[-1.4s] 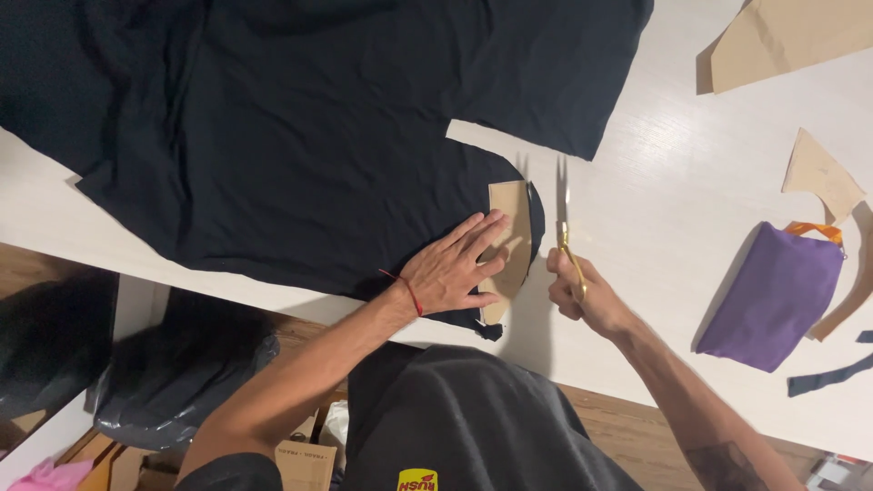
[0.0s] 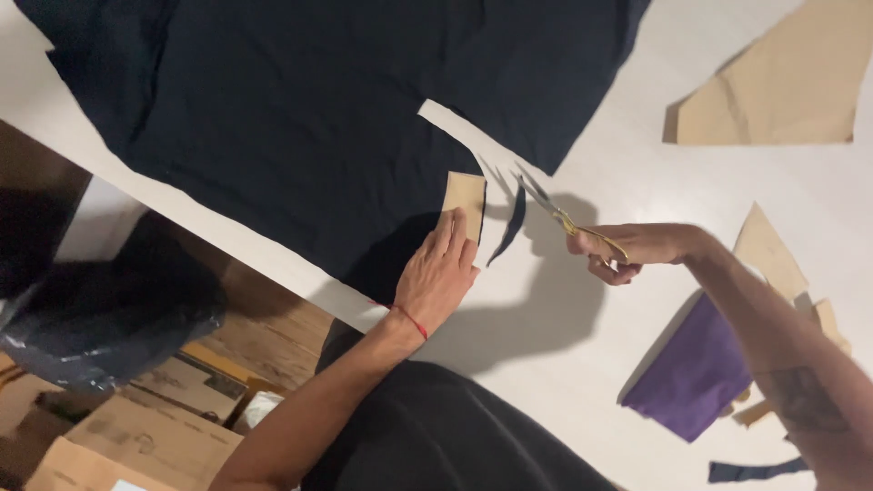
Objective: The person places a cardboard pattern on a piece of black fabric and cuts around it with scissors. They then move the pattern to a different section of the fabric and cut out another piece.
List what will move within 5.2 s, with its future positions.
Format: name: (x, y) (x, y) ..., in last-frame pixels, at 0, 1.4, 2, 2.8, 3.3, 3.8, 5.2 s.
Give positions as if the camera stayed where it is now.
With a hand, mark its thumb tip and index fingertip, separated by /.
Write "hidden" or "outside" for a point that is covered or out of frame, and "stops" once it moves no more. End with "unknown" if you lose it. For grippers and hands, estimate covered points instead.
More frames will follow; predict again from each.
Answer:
gold-handled scissors: (566, 222) (549, 188) (556, 192) (558, 196) (548, 191) (542, 189) (536, 193)
left hand: (475, 265)/(464, 240) (470, 255)/(469, 242) (469, 217)/(466, 179) (475, 253)/(461, 219) (472, 253)/(458, 230) (470, 253)/(460, 227) (470, 253)/(462, 235)
right hand: (577, 237)/(569, 266) (580, 214)/(605, 213) (588, 216)/(614, 219) (587, 221)/(609, 225) (576, 215)/(598, 221) (566, 215)/(592, 213) (560, 214)/(576, 225)

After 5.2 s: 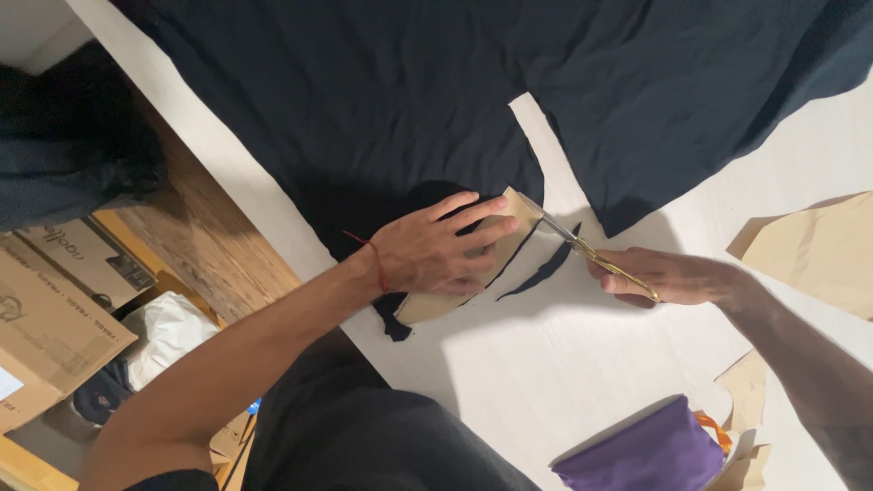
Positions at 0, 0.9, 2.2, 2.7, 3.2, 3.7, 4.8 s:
gold-handled scissors: (582, 247) (580, 246) (576, 242) (573, 239) stops
right hand: (604, 286)/(605, 298) (596, 291)/(606, 297) (592, 285)/(604, 294) (588, 279)/(601, 291) (586, 278)/(594, 290) (580, 274)/(592, 283) (583, 271)/(591, 282)

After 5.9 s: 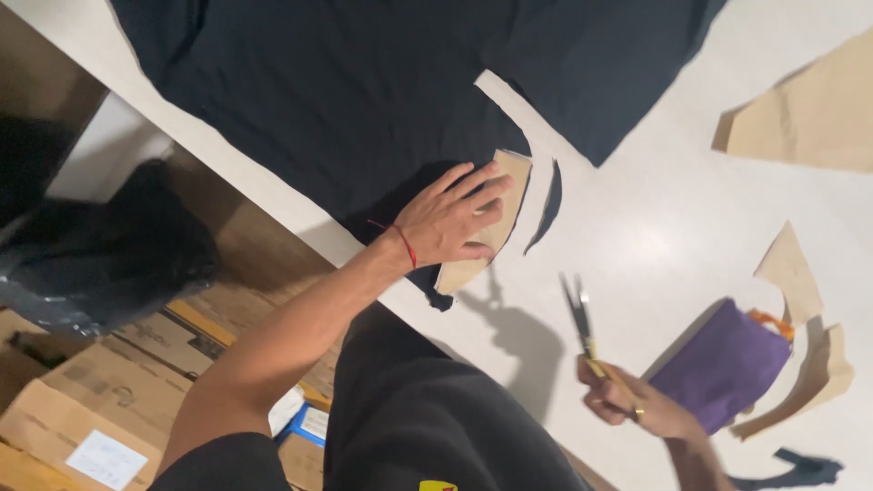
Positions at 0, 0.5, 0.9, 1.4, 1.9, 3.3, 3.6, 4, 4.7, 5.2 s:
gold-handled scissors: (588, 348) (452, 368) (426, 378) (400, 352) (375, 350) (392, 335) (392, 335) (400, 348) (397, 337) (388, 343)
left hand: (492, 251)/(493, 209) (453, 281)/(491, 211) (444, 287)/(488, 210) (440, 288)/(488, 211) (429, 297)/(494, 207) (452, 265)/(493, 205) (457, 266)/(489, 207) (444, 268)/(488, 209) (454, 275)/(489, 209) (442, 280)/(484, 214)
right hand: (606, 391)/(587, 395) (425, 396)/(448, 402) (408, 418)/(429, 434) (381, 376)/(368, 387) (354, 377)/(351, 383) (370, 350)/(366, 367) (368, 351)/(365, 368) (383, 362)/(368, 374) (378, 344)/(369, 362) (367, 356)/(352, 368)

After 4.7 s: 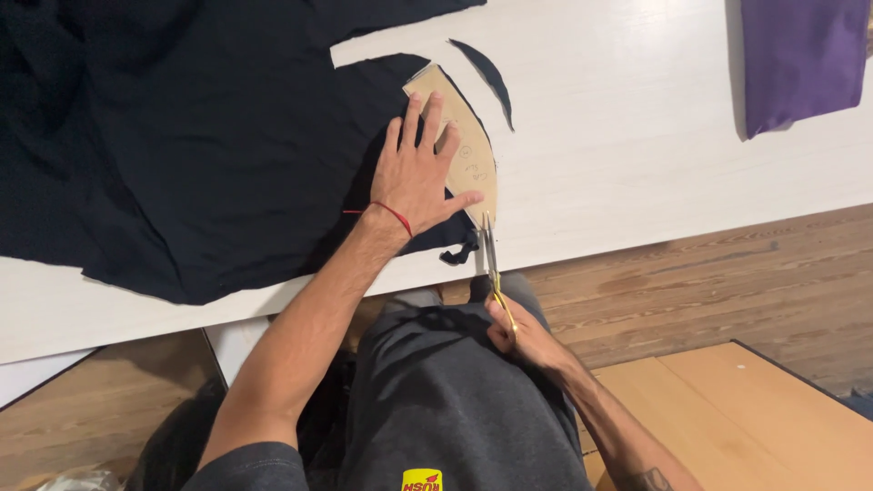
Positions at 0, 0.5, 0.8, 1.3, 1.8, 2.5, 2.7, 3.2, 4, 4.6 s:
gold-handled scissors: (495, 282) (501, 294) (502, 293) (502, 279) (504, 277) (501, 270) (502, 270) (499, 261) (496, 258) (491, 251)
left hand: (483, 197)/(452, 124) (480, 210)/(452, 131) (479, 210)/(452, 129) (480, 207)/(452, 124) (479, 209)/(450, 126) (464, 183)/(450, 130) (461, 183)/(450, 132) stops
right hand: (486, 301)/(497, 319) (496, 317)/(496, 335) (502, 321)/(504, 337) (501, 309)/(517, 318) (501, 307)/(523, 312) (502, 294)/(515, 310) (504, 297)/(516, 312) (504, 289)/(514, 305) (498, 283)/(512, 300) (497, 275)/(514, 297)

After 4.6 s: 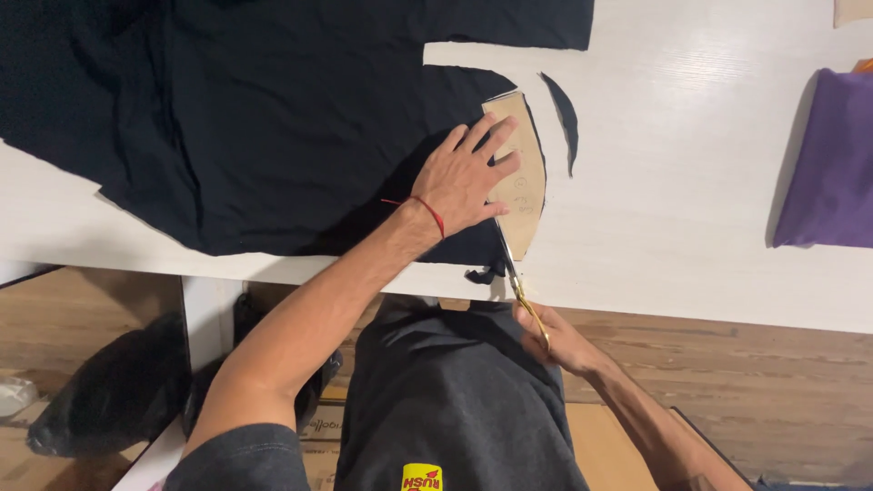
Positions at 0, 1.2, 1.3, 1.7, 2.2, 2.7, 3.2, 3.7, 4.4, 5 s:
gold-handled scissors: (516, 284) (514, 271) (515, 270) (514, 266) (511, 259) (510, 253) (505, 248) (503, 252) (472, 263) (460, 260)
left hand: (506, 210)/(513, 162) (499, 188)/(513, 157) (499, 188)/(513, 157) (497, 186)/(512, 157) (495, 163)/(506, 157) (481, 153)/(510, 157) (481, 155)/(509, 159) (478, 158)/(511, 157) (488, 171)/(507, 159) (473, 196)/(517, 159)
right hand: (516, 309)/(525, 334) (506, 297)/(516, 317) (506, 295)/(518, 316) (509, 286)/(515, 308) (504, 284)/(514, 303) (503, 278)/(513, 297) (494, 275)/(509, 292) (492, 277)/(503, 298) (457, 280)/(453, 306) (442, 271)/(432, 295)

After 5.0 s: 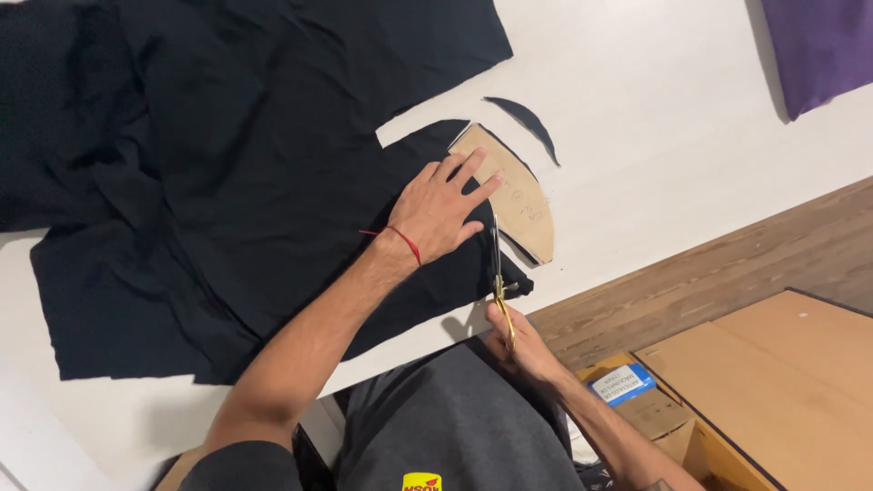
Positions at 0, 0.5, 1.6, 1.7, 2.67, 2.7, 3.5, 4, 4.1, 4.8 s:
gold-handled scissors: (499, 285) (498, 286) (496, 281) (498, 281) (504, 271) (505, 273) (510, 263) (513, 255) (514, 253) (514, 242)
left hand: (480, 227)/(501, 178) (478, 227)/(495, 181) (478, 228)/(495, 181) (478, 229)/(494, 181) (477, 229)/(483, 167) stops
right hand: (489, 303)/(491, 327) (485, 302)/(491, 328) (480, 301)/(485, 325) (484, 300)/(490, 325) (492, 291)/(504, 314) (492, 294)/(505, 315) (502, 284)/(515, 306) (504, 278)/(518, 297) (506, 277)/(520, 295) (512, 263)/(534, 282)

